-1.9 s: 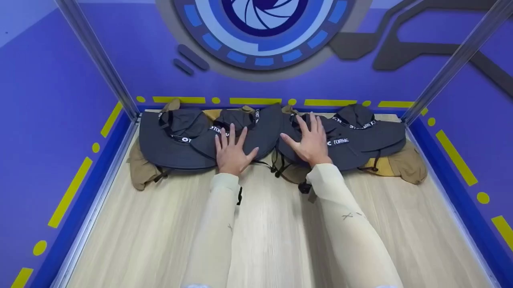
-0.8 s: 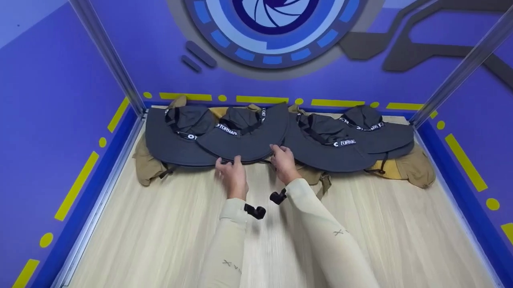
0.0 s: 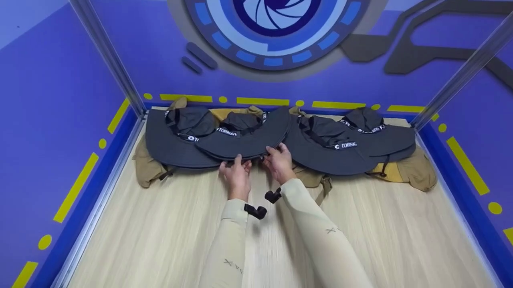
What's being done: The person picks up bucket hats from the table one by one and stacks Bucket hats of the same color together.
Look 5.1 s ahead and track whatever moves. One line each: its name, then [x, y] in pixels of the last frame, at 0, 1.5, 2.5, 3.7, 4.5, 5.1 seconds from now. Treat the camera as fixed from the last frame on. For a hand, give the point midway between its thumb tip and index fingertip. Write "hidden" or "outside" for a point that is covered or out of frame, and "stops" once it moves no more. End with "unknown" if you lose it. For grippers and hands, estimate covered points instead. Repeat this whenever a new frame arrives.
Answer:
dark gray bucket hat: [244, 136] [258, 147] [258, 162] [232, 200] stops
left hand: [237, 160] [222, 149] [201, 152] [183, 183] [186, 189] [185, 184]
right hand: [272, 147] [306, 175] [315, 155] [284, 186] [282, 192] [253, 193]

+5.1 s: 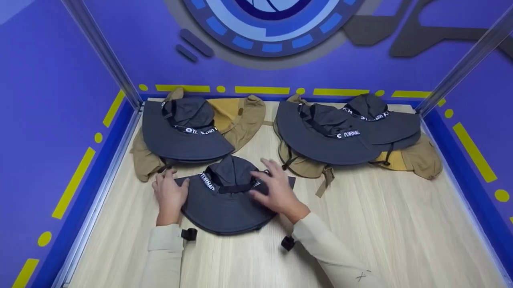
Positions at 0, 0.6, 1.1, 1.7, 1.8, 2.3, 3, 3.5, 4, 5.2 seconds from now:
dark gray bucket hat: [184, 131] [184, 131] [184, 131] [187, 130] [186, 130] [185, 130] [186, 126] [196, 117] [226, 127] [261, 149]
left hand: [185, 177] [187, 158] [171, 139] [158, 139] [156, 141] [150, 141] [163, 133] [174, 126] [201, 139] [197, 137]
right hand: [254, 185] [235, 201] unknown

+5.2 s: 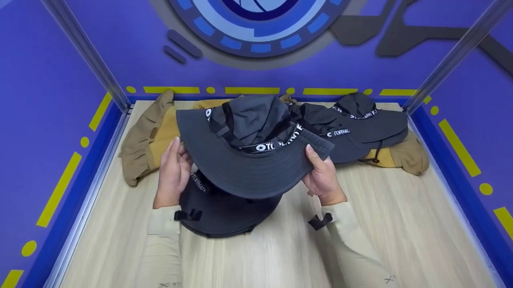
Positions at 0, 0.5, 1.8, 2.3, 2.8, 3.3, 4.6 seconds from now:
dark gray bucket hat: [250, 150] [241, 150] [224, 197] [226, 197] [220, 198] stops
dark gray bucket hat: [329, 132] [329, 132] [329, 132] [329, 132] [329, 132] [329, 132] [308, 130]
left hand: [186, 139] [178, 128] [175, 185] [210, 179] [256, 196] [248, 197] unknown
right hand: [306, 145] [304, 139] [276, 182] [278, 179] [297, 160] [337, 132] [337, 137]

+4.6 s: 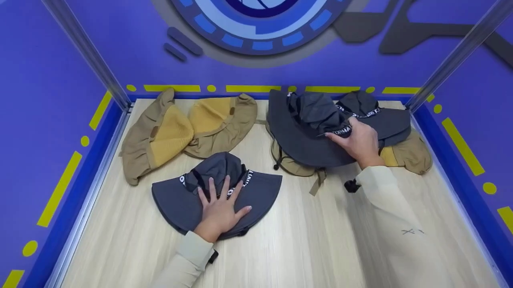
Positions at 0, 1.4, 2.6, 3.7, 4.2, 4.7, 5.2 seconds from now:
dark gray bucket hat: [313, 130] [295, 157] [285, 158] [228, 174] [218, 193] stops
right hand: [340, 135] [338, 161] [367, 134] [291, 159] [275, 176] [271, 174] [240, 191]

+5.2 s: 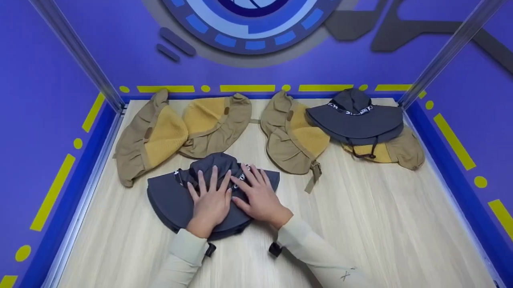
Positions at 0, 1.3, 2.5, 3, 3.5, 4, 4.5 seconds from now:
dark gray bucket hat: [355, 118] [354, 116] [354, 114] [353, 112] [325, 140] [294, 169] [285, 173]
right hand: [235, 190] [388, 131] [382, 125] [378, 130] [347, 163] [321, 196] [336, 185]

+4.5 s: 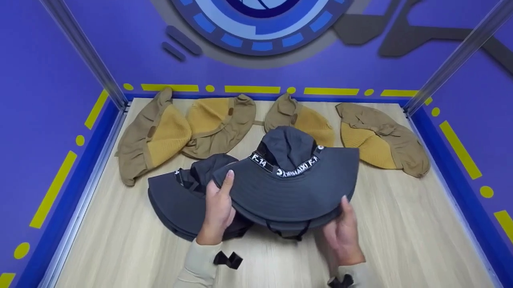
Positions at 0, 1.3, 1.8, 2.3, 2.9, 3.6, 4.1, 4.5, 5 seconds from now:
dark gray bucket hat: [290, 178] [226, 167] [220, 182] [223, 182] [219, 186] stops
tan and yellow bucket hat: [298, 118] [298, 118] [298, 118] [298, 118] [298, 118] [290, 138] [304, 139] [297, 173] [292, 194]
left hand: [237, 171] [168, 150] [166, 169] unknown
right hand: [341, 191] [289, 154] [277, 170] [278, 168] [321, 145] [323, 145] [339, 144] [345, 154] [335, 177]

